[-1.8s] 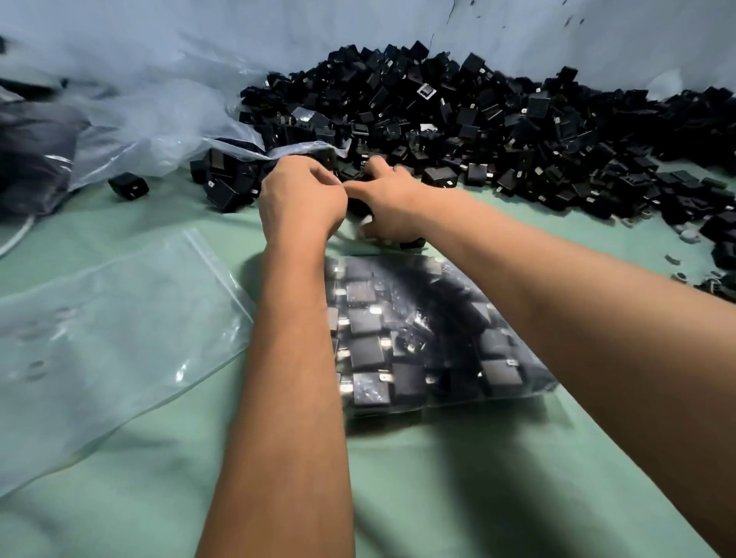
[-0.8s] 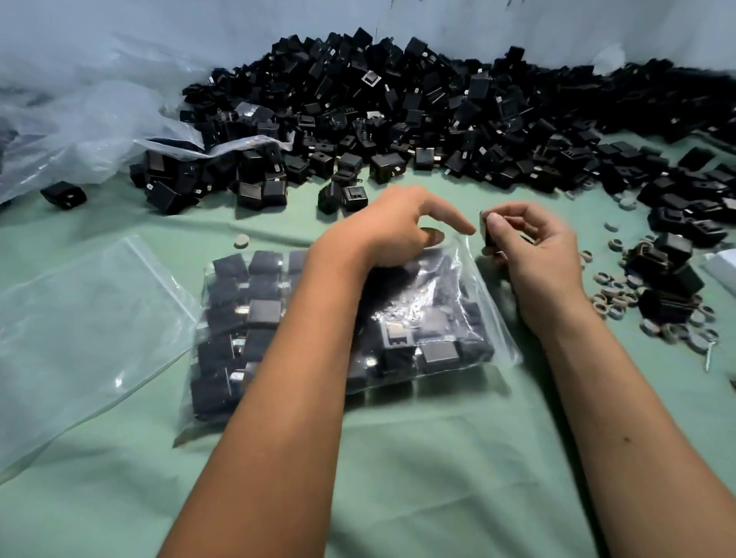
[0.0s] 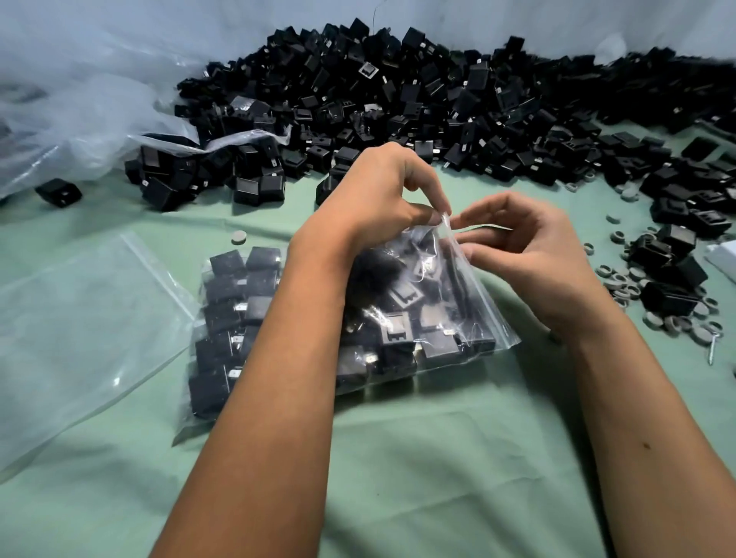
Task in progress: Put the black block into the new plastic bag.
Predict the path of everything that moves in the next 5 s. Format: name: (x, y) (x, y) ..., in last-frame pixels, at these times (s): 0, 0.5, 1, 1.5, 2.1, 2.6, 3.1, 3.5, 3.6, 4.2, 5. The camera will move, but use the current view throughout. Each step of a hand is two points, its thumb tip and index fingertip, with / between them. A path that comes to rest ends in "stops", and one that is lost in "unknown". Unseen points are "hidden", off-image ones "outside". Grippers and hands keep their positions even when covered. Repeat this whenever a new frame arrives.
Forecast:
clear zip bag of black blocks: (351, 322) (351, 320) (350, 316) (349, 320) (349, 320) (349, 320) (349, 324) (348, 322) (347, 321) (355, 315) (325, 320)
black block: hidden hidden hidden (366, 227) (406, 214) stops
black block: (324, 193) (324, 193) (324, 193) (330, 217) (368, 220) stops
black block: hidden hidden hidden hidden (407, 159) (505, 190) (463, 230) (454, 257) hidden hidden hidden
black block: hidden hidden hidden (377, 158) (377, 158) (472, 188) (439, 187) stops
left hand: (440, 221)/(448, 209) (442, 219)/(450, 208) (430, 217)/(435, 208) (294, 178)/(312, 173) (291, 174)/(308, 162) (412, 223)/(464, 216) (440, 231)/(450, 220) (434, 214)/(439, 200) (402, 184)/(405, 174) (338, 188)/(338, 191) (261, 210)/(249, 256)
right hand: (456, 258)/(466, 225) (452, 242)/(450, 238) (471, 226)/(471, 216) (319, 201)/(309, 176) (399, 176)/(391, 165) (465, 194)/(485, 179) (463, 223)/(461, 210) (443, 232)/(452, 244) (452, 222)/(452, 236) (417, 253)/(417, 225) (399, 251)/(396, 226)

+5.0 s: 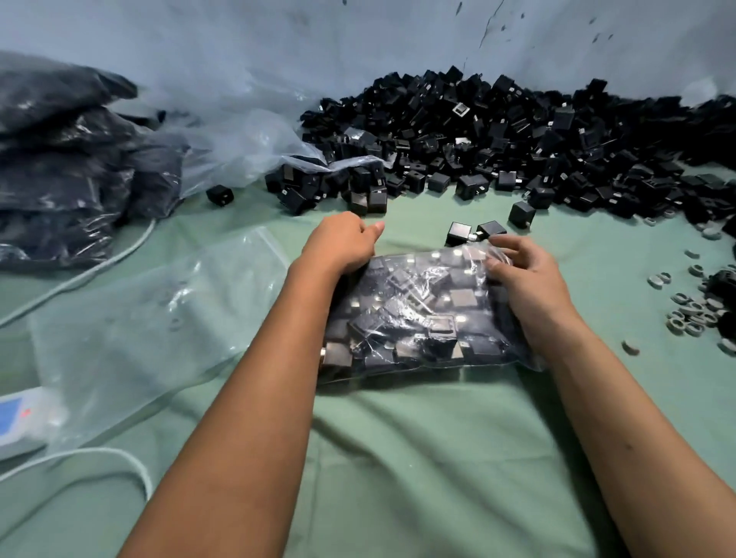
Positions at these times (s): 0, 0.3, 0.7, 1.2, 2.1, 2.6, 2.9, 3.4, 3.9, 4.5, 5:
clear zip bag of black blocks: (414, 314) (376, 314) (373, 317) (371, 323) (364, 327) (367, 318) stops
black block: (491, 232) (491, 232) (491, 232) (487, 230) (478, 226) (476, 229) (476, 229) (476, 229) (476, 229) (473, 242) (483, 236)
black block: (459, 235) (459, 235) (459, 235) (476, 237) (481, 245) (466, 268) hidden hidden hidden hidden hidden
left hand: (381, 220)/(363, 254) (338, 219)/(336, 252) (417, 240)/(423, 243) (436, 249)/(478, 254) (446, 262)/(448, 252) (445, 236)/(452, 229) (444, 237)/(453, 230) (439, 234)/(449, 227) (439, 238)/(447, 232) (423, 270)/(416, 254) (446, 249)/(473, 243)
right hand: (489, 262)/(487, 241) (462, 267)/(456, 243) (481, 239)/(465, 217) (458, 252)/(460, 232) (496, 224)/(480, 233) (453, 235)/(452, 251) (463, 238)/(460, 239) (457, 241)/(454, 229) (520, 226)/(512, 218) (476, 252)/(490, 246) (475, 239)/(489, 230)

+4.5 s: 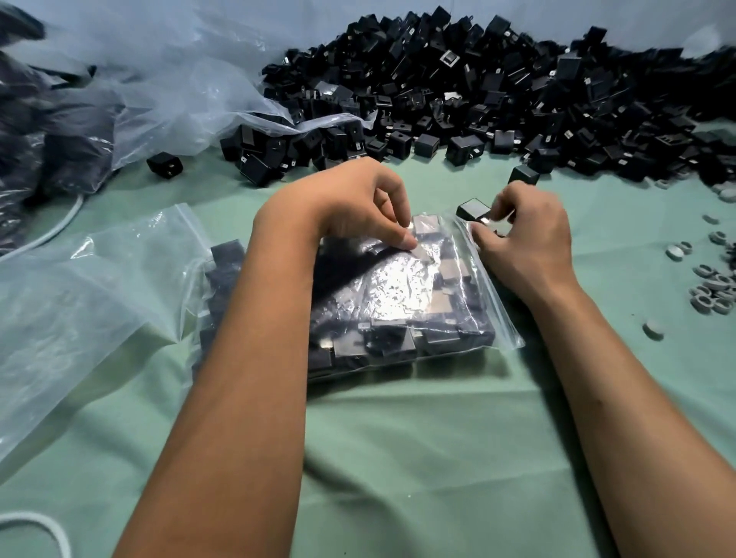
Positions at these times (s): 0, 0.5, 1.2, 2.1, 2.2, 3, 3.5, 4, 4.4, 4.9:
black block: (473, 212) (486, 204) (455, 242) hidden hidden hidden hidden hidden hidden hidden
black block: (523, 176) (523, 176) (523, 176) (518, 181) (512, 185) (478, 224) (469, 240) hidden hidden hidden
left hand: (413, 248)/(404, 229) (440, 221)/(472, 213) (443, 209)/(450, 202) (445, 213)/(452, 208) (443, 214)/(449, 207) (439, 228)/(443, 220) (441, 211)/(447, 201) (440, 210)/(446, 200) (438, 212)/(444, 201) (427, 222)/(441, 214)
right hand: (473, 224)/(490, 217) (473, 209)/(489, 198) (459, 234)/(446, 232) (509, 194)/(510, 158) (496, 200)/(494, 181) (496, 180)/(472, 223) (444, 213)/(456, 218) (461, 200)/(442, 189) (466, 195)/(444, 185) (453, 176)/(452, 132)

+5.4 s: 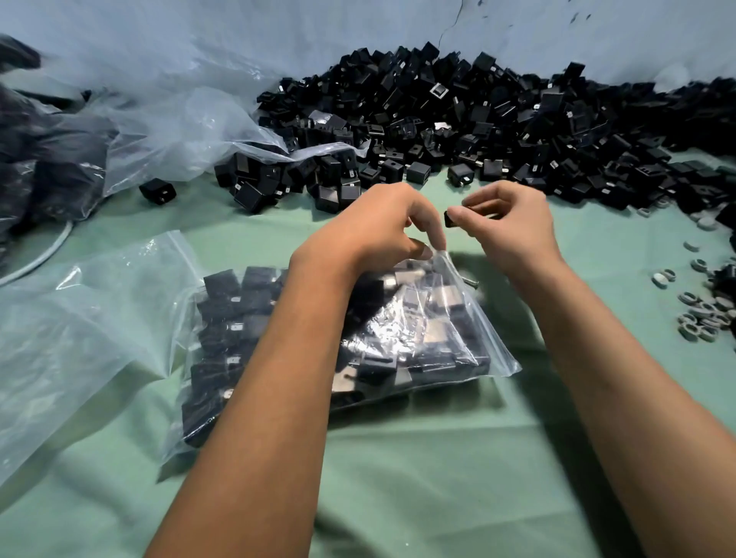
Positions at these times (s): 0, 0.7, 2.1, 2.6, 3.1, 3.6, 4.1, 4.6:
black block: (455, 217) (462, 268) hidden hidden hidden hidden hidden hidden
black block: (460, 175) (460, 175) (460, 175) (440, 183) (450, 192) (473, 251) (455, 274) hidden
left hand: (429, 252)/(446, 244) (435, 233)/(442, 224) (437, 237)/(446, 231) (436, 242)/(442, 236) (435, 241)/(443, 235) (435, 235)/(446, 232) stops
right hand: (448, 209)/(463, 206) (454, 253)/(453, 243) (477, 243)/(478, 227) (434, 208)/(431, 190) (444, 200)/(436, 195) (451, 261)/(461, 243) (440, 261)/(444, 253) (456, 247)/(454, 243)

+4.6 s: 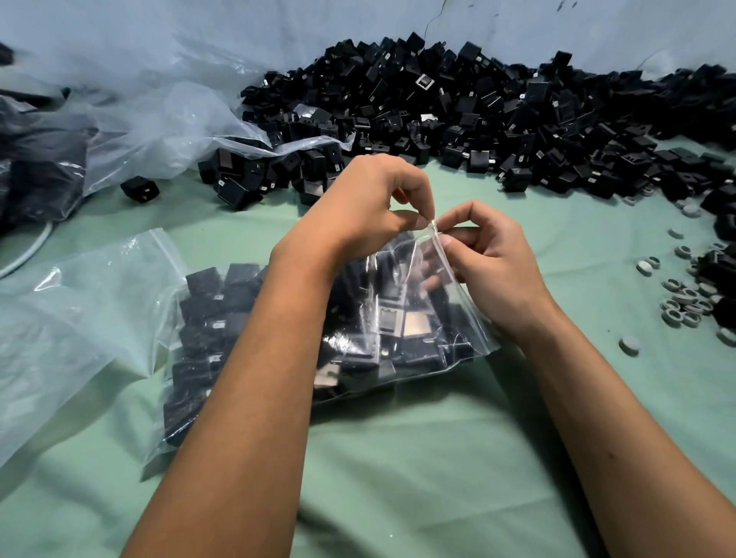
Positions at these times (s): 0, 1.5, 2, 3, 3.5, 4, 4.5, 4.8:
black block: hidden (440, 187) (462, 232) (437, 263) hidden hidden hidden hidden
black block: hidden hidden hidden hidden hidden (491, 246) (494, 235) (468, 235)
left hand: (418, 224)/(428, 219) (413, 231)/(436, 212) (428, 236)/(435, 234) (424, 230)/(427, 222) (427, 231)/(434, 225) (427, 231)/(434, 226) (421, 217)/(431, 212) (427, 240)/(448, 229)
right hand: (440, 240)/(438, 235) (423, 194)/(430, 175) (458, 247)/(449, 216) (429, 263)/(439, 251) (429, 258)/(440, 253) (475, 244)/(475, 220) (461, 233)/(470, 234) (471, 222)/(466, 222)

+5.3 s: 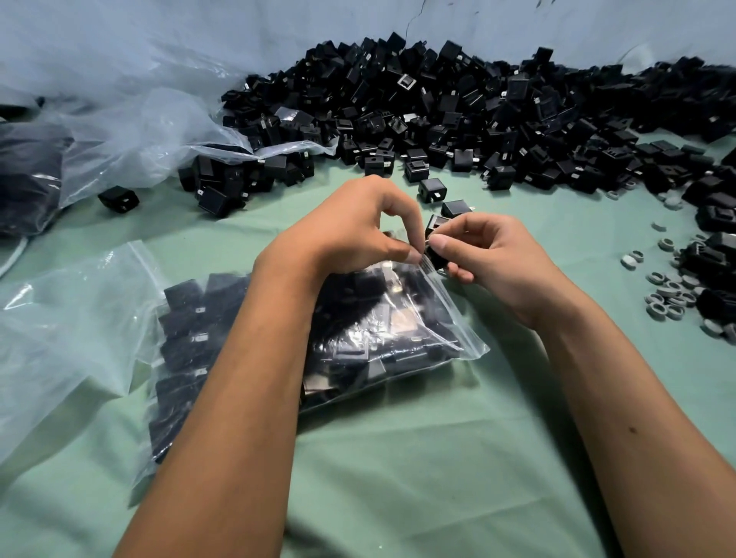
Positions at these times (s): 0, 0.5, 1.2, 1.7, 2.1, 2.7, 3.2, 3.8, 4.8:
black block: (438, 253) (409, 275) hidden hidden hidden hidden hidden hidden hidden
black block: (437, 224) (437, 224) (437, 224) (437, 224) (437, 224) (437, 224) (454, 242) (455, 253) (397, 285)
black block: (455, 209) (455, 209) (455, 209) (455, 209) (455, 209) (455, 209) (470, 231) (471, 231) hidden
left hand: (422, 259)/(426, 247) (432, 246)/(430, 235) (432, 242)/(432, 231) (423, 238)/(424, 227) (427, 236)/(426, 226) (421, 240)/(428, 236) (414, 238)/(433, 238) (421, 250)/(436, 250) (421, 248)/(424, 243)
right hand: (431, 241)/(434, 245) (423, 252)/(422, 252) (428, 245)/(424, 249) (425, 239)/(402, 250) (438, 240)/(408, 242) (487, 216)/(486, 206) (438, 255)/(448, 229) (440, 265)/(439, 238) (448, 250)/(435, 233)

